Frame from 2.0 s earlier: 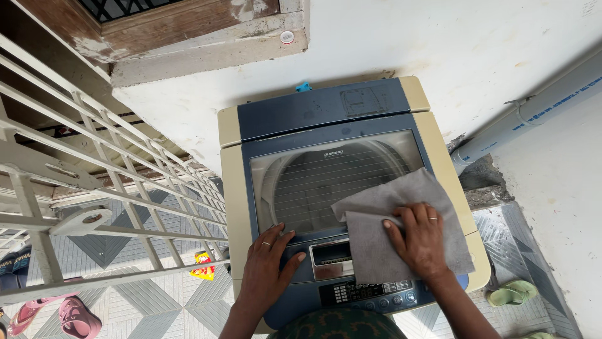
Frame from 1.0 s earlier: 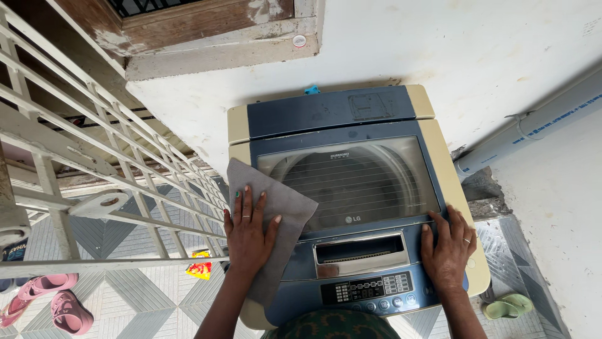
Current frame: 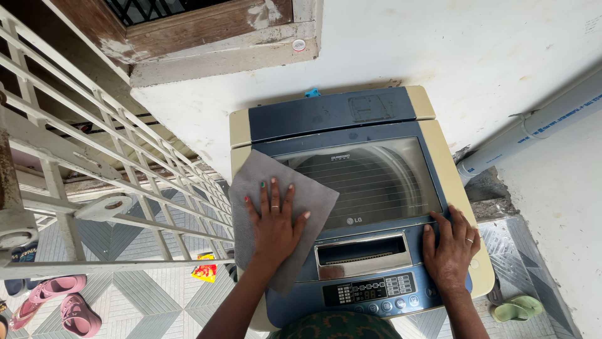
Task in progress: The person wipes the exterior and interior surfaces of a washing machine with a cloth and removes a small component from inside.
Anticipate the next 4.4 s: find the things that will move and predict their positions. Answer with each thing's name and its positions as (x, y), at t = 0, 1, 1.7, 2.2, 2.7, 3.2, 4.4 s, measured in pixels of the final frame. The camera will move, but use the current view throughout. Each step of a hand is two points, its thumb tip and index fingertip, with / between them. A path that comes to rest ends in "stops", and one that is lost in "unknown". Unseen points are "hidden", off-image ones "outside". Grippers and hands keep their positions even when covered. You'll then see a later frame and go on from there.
grey cloth: (278, 215) (290, 241) (265, 215) (336, 242) (365, 240) (383, 247) (353, 251)
left hand: (307, 213)/(290, 187) (325, 244)/(312, 215) (274, 210)/(258, 185) (374, 267)/(367, 232) (328, 240)/(320, 221) (297, 238)/(286, 222) (293, 238)/(284, 221)
right hand: (428, 228)/(435, 214) (430, 228)/(437, 214) (428, 228)/(434, 214) (430, 226)/(436, 211) (360, 256)/(359, 249) (363, 255)/(375, 256) (325, 272)/(337, 260)

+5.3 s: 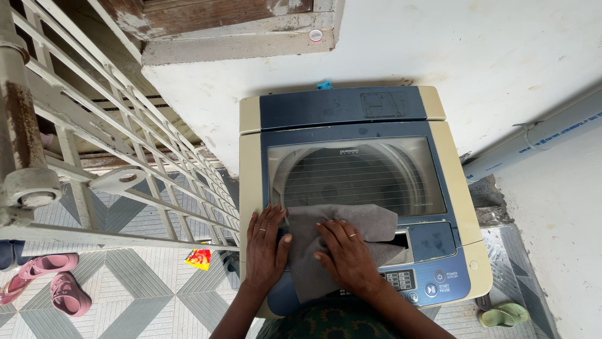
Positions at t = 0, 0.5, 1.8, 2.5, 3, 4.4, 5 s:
grey cloth: (340, 245) (414, 218) (289, 229) (427, 136) (268, 170) (435, 157) (323, 239)
left hand: (288, 233)/(283, 211) (290, 235)/(285, 211) (288, 237)/(276, 209) (298, 230)/(289, 217) (300, 228)/(292, 217) unknown
right hand: (316, 254)/(319, 225) (416, 212)/(429, 210) (277, 256)/(262, 233) (410, 140)/(420, 123) (257, 186)/(245, 172) (416, 161)/(422, 140) (318, 245)/(308, 222)

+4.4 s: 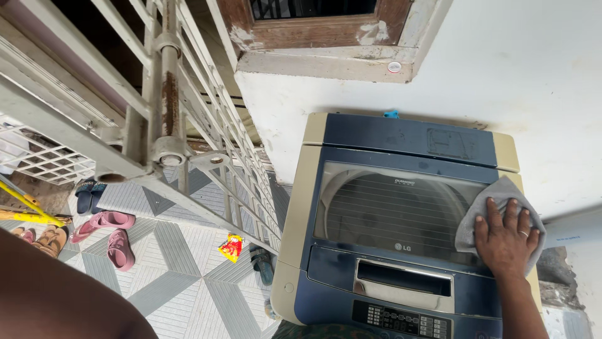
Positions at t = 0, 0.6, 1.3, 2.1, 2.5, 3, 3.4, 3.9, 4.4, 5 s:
grey cloth: (500, 221) (362, 269) (403, 254) (374, 280) (483, 309) (402, 291) (363, 268) (323, 277) (390, 275) (325, 195)
right hand: (478, 220)/(490, 200) (356, 273)/(351, 248) (457, 259)/(462, 246) (342, 278)/(353, 254) (455, 286)/(465, 274) (391, 286)/(399, 261) (479, 292)/(492, 286) stops

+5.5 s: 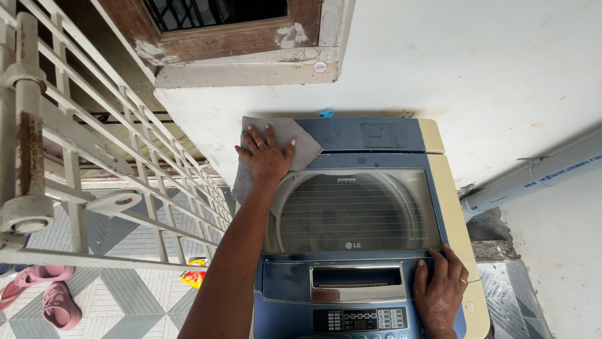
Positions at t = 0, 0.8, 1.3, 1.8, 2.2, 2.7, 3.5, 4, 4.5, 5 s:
grey cloth: (273, 153) (348, 195) (327, 207) (341, 261) (460, 262) (386, 275) (385, 278) (392, 247) (426, 192) (439, 134)
washing machine lid with glass window: (350, 220) (350, 220) (350, 220) (350, 220) (350, 220) (350, 220) (352, 214) (368, 199) (388, 167) (356, 128)
left hand: (295, 143)/(268, 126) (371, 204)/(367, 176) (290, 246)/(289, 241) (282, 251)/(273, 238) (284, 250)/(276, 239) (286, 251)/(278, 240) (284, 258)/(272, 243) (297, 257)/(290, 231) (308, 178)/(294, 157) (332, 121)/(326, 74)
right hand: (422, 264)/(432, 252) (427, 265)/(437, 252) (370, 249)/(371, 246) (308, 270)/(312, 242) (427, 260)/(433, 239) (355, 281)/(362, 255) (338, 304)/(354, 280) (323, 278)/(344, 246) (359, 214)/(380, 176) (367, 139)/(389, 105)

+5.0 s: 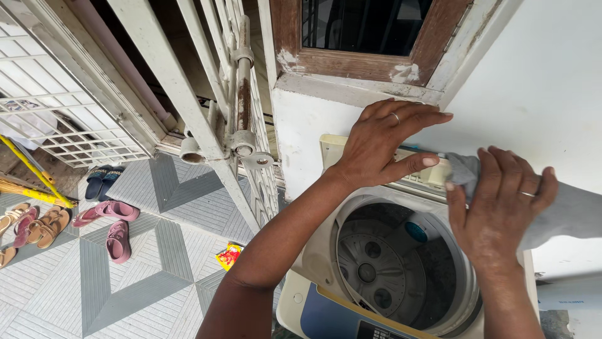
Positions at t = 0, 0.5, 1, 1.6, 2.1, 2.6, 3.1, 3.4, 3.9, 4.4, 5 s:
grey cloth: (527, 202) (477, 181) (455, 150) (362, 117) (362, 121) (355, 116) (360, 150) (381, 172) (448, 160) (477, 198) (526, 209)
washing machine lid with glass window: (442, 174) (478, 188) (466, 176) (454, 166) (455, 167) (454, 166) (466, 164) stops
left hand: (436, 162)/(438, 123) (431, 153)/(424, 132) (527, 156)/(501, 132) (390, 120)/(374, 97) (384, 117)/(376, 96) (353, 126)/(355, 105) (386, 165)/(379, 160) (395, 192)/(395, 176) (414, 180)/(429, 170) (431, 104)/(424, 83) (426, 108)/(418, 87)
right hand: (451, 186)/(482, 163) outside/(593, 148) outside/(585, 147) outside/(580, 133) outside/(584, 133) outside/(578, 131) outside/(589, 122) (482, 180)/(483, 173) (419, 175)/(442, 159) (469, 195)/(482, 174) (563, 214)/(579, 209)

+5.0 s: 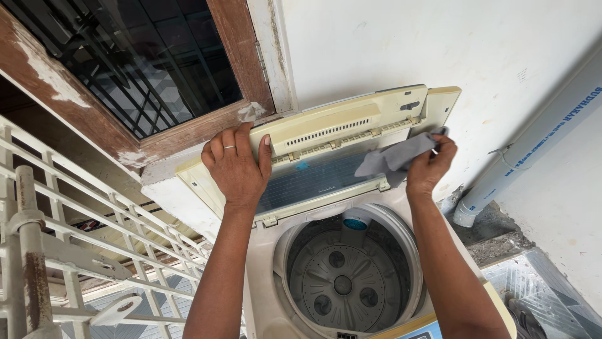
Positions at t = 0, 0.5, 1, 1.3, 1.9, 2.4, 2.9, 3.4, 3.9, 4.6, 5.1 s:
grey cloth: (403, 156) (385, 108) (433, 106) (405, 157) (403, 147) (297, 201) (252, 238) (288, 301) (308, 327) (376, 316) (437, 232)
left hand: (267, 137)/(248, 123) (269, 143)/(250, 129) (269, 139)/(249, 126) (266, 131)/(245, 118) (273, 247)/(246, 238) (270, 264)/(243, 255) (255, 260)/(234, 254) (258, 248)/(252, 246) (262, 262)/(260, 252) (267, 268)/(266, 258) (269, 269)/(269, 259)
right hand: (426, 144)/(432, 136) (359, 114)/(345, 100) (446, 110)/(443, 84) (372, 162)/(395, 140) (370, 156)/(389, 130) (300, 224)/(283, 217) (261, 256)/(243, 244) (295, 336)/(271, 325) outside outside/(391, 330) (449, 252)/(456, 249)

